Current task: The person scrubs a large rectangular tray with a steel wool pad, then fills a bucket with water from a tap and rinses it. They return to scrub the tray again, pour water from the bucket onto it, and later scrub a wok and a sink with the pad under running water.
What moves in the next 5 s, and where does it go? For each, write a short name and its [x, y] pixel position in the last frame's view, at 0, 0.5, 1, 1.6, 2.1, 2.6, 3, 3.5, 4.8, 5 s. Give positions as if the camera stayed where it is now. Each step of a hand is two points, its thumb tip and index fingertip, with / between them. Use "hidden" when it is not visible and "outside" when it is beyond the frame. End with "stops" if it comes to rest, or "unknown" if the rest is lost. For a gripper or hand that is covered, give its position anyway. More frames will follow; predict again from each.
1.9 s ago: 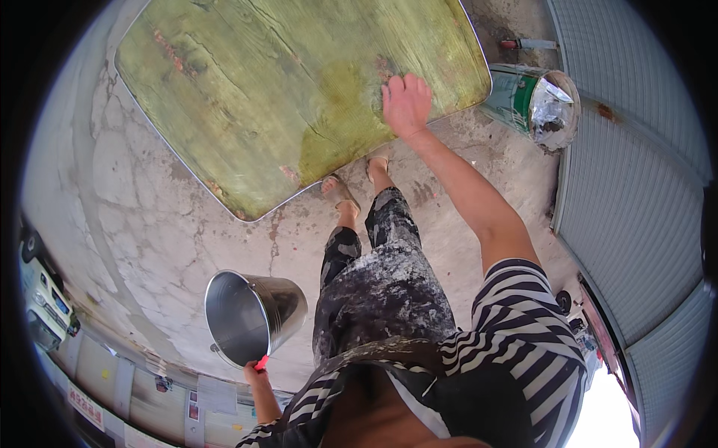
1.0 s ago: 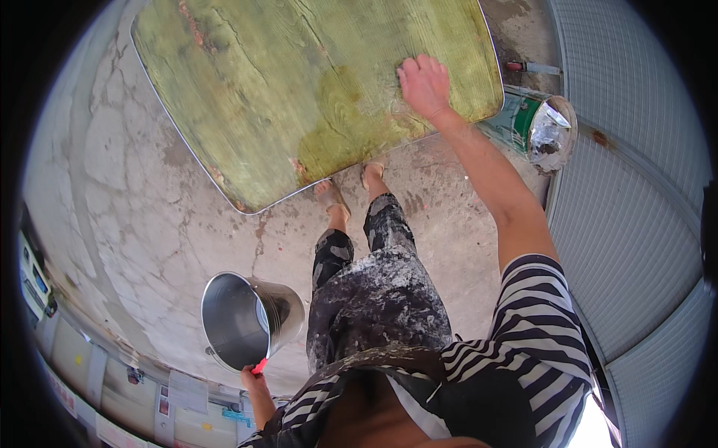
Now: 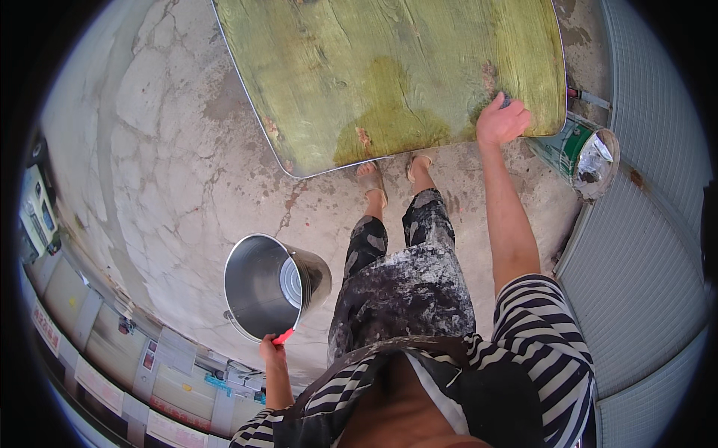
steel bucket with red handle grip: [273, 287] [280, 300] [271, 284] [253, 285] [553, 370] [536, 378] [544, 389] [578, 374] [631, 342] [633, 334]
steel wool pad: [505, 105] [335, 11] [384, 120] [515, 302] [432, 335] [429, 354] [477, 361] [520, 365] [613, 334] [610, 334]
left hand: [273, 336]/[269, 337] [283, 346]/[278, 347] [259, 327]/[255, 324] [210, 348]/[191, 333] [541, 386]/[558, 380] [552, 374]/[556, 374] [557, 383]/[559, 384] [584, 371]/[585, 372] [632, 339]/[633, 340] [639, 336]/[640, 336]
right hand: [497, 95]/[509, 106] [318, 17]/[324, 13] [376, 148]/[383, 139] [521, 325]/[524, 326] [444, 361]/[439, 358] [444, 379]/[442, 377] [430, 358]/[428, 354] [532, 378]/[531, 375] [620, 339]/[619, 338] [621, 336]/[621, 333]

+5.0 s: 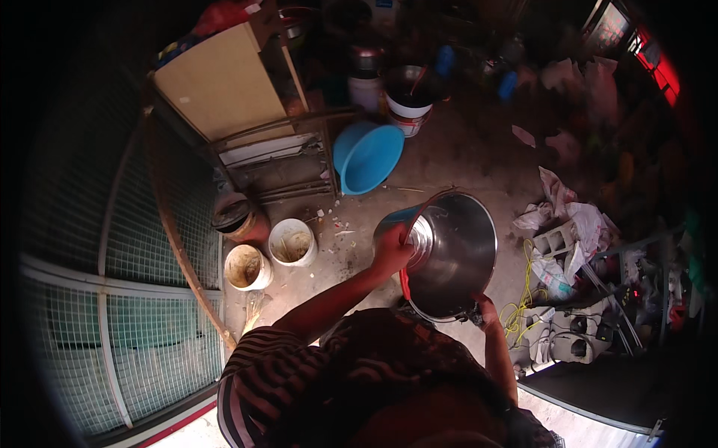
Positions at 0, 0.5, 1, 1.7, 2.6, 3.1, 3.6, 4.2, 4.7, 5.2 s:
steel bucket with red handle grip: [442, 255] [488, 152] [521, 108] [459, 32] [411, 10] [368, 2] outside outside outside outside
steel wool pad: [479, 317] [525, 194] [518, 102] [502, 38] [454, 10] outside [276, 4] stops
left hand: [408, 244]/[403, 241] [460, 133]/[454, 133] [499, 98]/[501, 101] [464, 41]/[464, 43] [437, 18]/[435, 18] [389, 6]/[388, 6] outside outside outside [268, 2]/[268, 3]
right hand: [470, 294]/[465, 292] [521, 177]/[519, 181] [553, 109]/[552, 111] [497, 32]/[497, 33] [449, 6]/[451, 9] outside outside outside outside outside

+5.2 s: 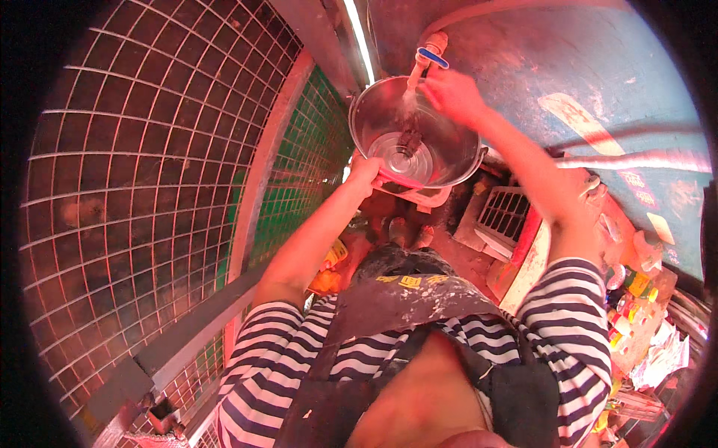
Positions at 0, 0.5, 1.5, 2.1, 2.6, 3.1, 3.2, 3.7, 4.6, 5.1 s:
steel bucket with red handle grip: [415, 133] [420, 135] [423, 134] [425, 132] [401, 140] [406, 144] [410, 149] [427, 154] [418, 151] [420, 160]
steel wool pad: [409, 141] [409, 141] [409, 141] [409, 141] [385, 160] [372, 183] [379, 187] [419, 211] [415, 191] [433, 155]
left hand: [382, 162]/[382, 165] [380, 151]/[372, 148] [409, 89]/[420, 83] [369, 125]/[366, 124] [349, 149]/[346, 144] [366, 168]/[361, 168] [369, 174]/[366, 171] [385, 174]/[379, 177] [376, 177]/[371, 181] [383, 181]/[379, 183]
right hand: [429, 92]/[431, 89] [396, 79]/[388, 87] [415, 88]/[410, 92] [461, 115]/[470, 103] [397, 164]/[394, 151] [372, 188]/[365, 175] [388, 173]/[380, 163] [415, 217]/[415, 206] [416, 189]/[415, 181] [430, 165]/[423, 158]

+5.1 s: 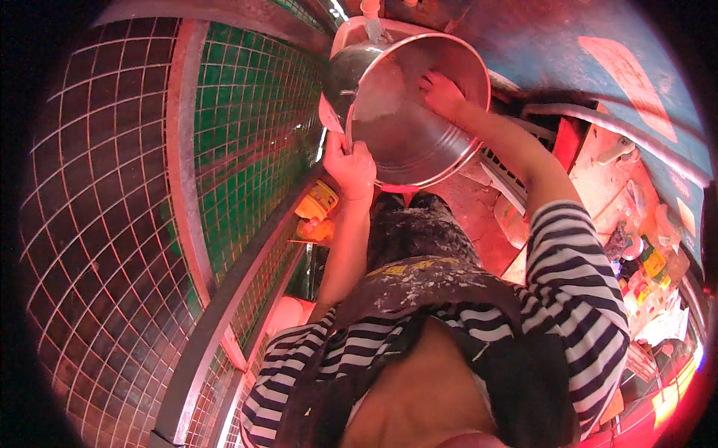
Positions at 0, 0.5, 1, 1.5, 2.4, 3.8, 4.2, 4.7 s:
steel bucket with red handle grip: [406, 110] [392, 83] [389, 88] [382, 94] [372, 85] [377, 100] [376, 106] [392, 95]
steel wool pad: [427, 87] [410, 110] [390, 138] [312, 92] hidden hidden [343, 160] [489, 68]
left hand: [356, 140]/[351, 146] [356, 127]/[349, 114] [332, 138]/[320, 119] [321, 151]/[308, 131] [315, 149]/[300, 125] [317, 152]/[309, 144] [315, 158]/[308, 153] [324, 136]/[316, 116]
right hand: [425, 99]/[415, 90] [348, 52]/[344, 53] [385, 136]/[373, 130] [321, 81]/[328, 70] [357, 6]/outside [366, 97]/[358, 83] [353, 165]/[346, 160] [472, 70]/[488, 64]

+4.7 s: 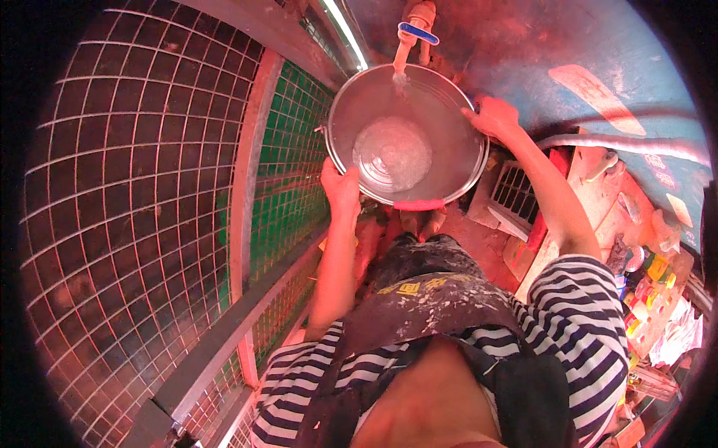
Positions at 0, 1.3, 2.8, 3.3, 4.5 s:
steel bucket with red handle grip: [406, 136] [401, 126] [405, 142] [404, 155] [412, 135]
steel wool pad: [477, 110] hidden hidden [354, 186] hidden
blue tap lever: [418, 34] [418, 34] [418, 34] [418, 34] [422, 19]
left hand: [353, 169]/[348, 153] [341, 150]/[320, 135] [371, 192]/[358, 174] [367, 208]/[352, 189] [383, 184]/[384, 176]
right hand: [466, 114]/[477, 109] [472, 133]/[473, 127] [411, 147]/[403, 140] [352, 188]/[354, 181] [428, 42]/[404, 27]

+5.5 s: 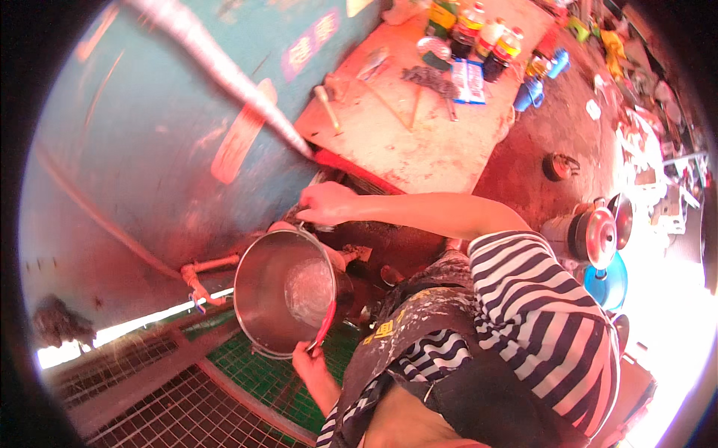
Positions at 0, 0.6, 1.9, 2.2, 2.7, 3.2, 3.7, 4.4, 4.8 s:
steel bucket with red handle grip: [292, 293] [504, 128] [641, 114] [640, 105] [656, 124] [672, 158] [683, 214] [682, 278] [678, 307]
steel wool pad: [322, 223] hidden hidden hidden hidden [667, 174] [676, 223] [669, 304] [641, 325]
left hand: [304, 342]/[303, 346] [432, 180]/[431, 181] [629, 78]/[631, 76] [628, 73]/[629, 73] [649, 100]/[650, 98] [667, 132]/[667, 133] [684, 197]/[684, 198] [688, 268]/[688, 268] [683, 299]/[684, 299]
right hand: [302, 223]/[309, 212] [550, 139]/[535, 147] [643, 145]/[639, 146] [642, 131]/[639, 132] [655, 141]/[654, 142] [670, 171]/[669, 172] [679, 223]/[678, 224] [674, 301]/[669, 303] [640, 332]/[636, 330]

